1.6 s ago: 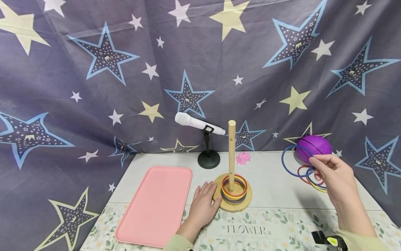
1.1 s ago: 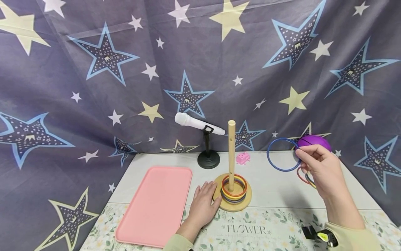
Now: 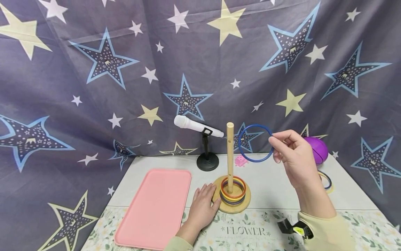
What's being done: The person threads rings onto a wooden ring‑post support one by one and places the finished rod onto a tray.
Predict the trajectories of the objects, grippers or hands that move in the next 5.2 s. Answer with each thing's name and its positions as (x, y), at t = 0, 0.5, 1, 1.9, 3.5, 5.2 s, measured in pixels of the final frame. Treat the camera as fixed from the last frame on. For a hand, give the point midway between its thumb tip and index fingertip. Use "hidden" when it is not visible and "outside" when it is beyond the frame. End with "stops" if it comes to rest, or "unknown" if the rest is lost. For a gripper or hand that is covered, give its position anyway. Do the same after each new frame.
blue plastic ring: (256, 143) (241, 139) (234, 136) (230, 141) (233, 164) (233, 182)
right hand: (266, 139) (252, 135) (245, 132) (239, 138) (241, 159) (238, 176)

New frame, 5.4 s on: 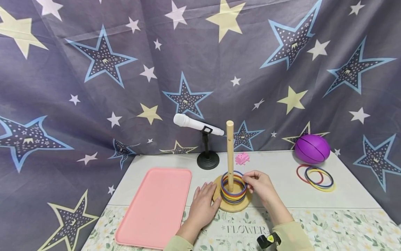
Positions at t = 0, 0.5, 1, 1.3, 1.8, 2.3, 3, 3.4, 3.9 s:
right hand: (238, 177) (239, 179) (239, 180) (239, 179) (246, 175) (261, 171) (284, 171) (294, 172) (301, 175)

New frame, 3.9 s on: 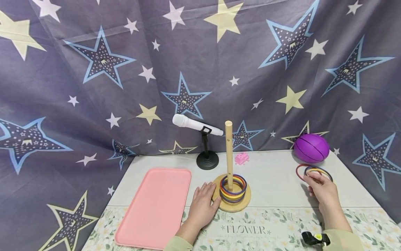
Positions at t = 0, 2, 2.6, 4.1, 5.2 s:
blue plastic ring: (319, 176) (295, 176) (294, 176) (300, 169) (282, 160)
yellow plastic ring: (320, 179) (295, 178) (294, 179) (294, 182) (294, 182)
red plastic ring: (308, 174) (294, 177) stops
right hand: (301, 174) (284, 182) (284, 183) (297, 165) (288, 153)

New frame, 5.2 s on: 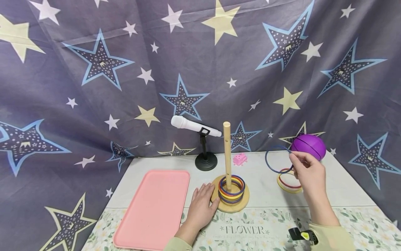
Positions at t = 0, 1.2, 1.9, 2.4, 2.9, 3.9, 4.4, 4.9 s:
blue plastic ring: (279, 160) (261, 142) (239, 135) (228, 135) (226, 141) (231, 158) (234, 167) (233, 174)
right hand: (286, 153) (271, 137) (250, 129) (238, 130) (235, 135) (237, 153) (238, 161) (237, 167)

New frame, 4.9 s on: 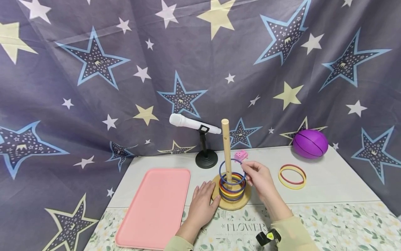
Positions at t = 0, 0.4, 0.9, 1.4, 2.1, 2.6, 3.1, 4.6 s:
blue plastic ring: (232, 172) (232, 177) (233, 179) (232, 182) stops
right hand: (237, 164) (236, 169) (236, 172) (236, 175) (242, 172) (255, 169) (271, 165) (295, 168)

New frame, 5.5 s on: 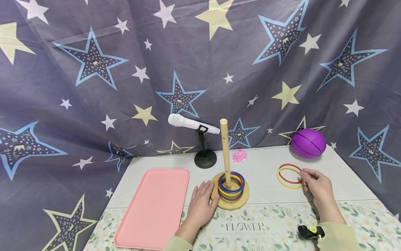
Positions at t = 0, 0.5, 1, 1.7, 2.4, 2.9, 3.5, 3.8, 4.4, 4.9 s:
yellow plastic ring: (291, 177) (290, 177) (289, 177) (288, 179) (289, 182) (290, 183) (290, 182) (289, 181) (287, 172) (284, 166)
right hand: (297, 171) (295, 172) (294, 174) (293, 176) (294, 176) (294, 176) (293, 175) (293, 175) (292, 167) (289, 161)

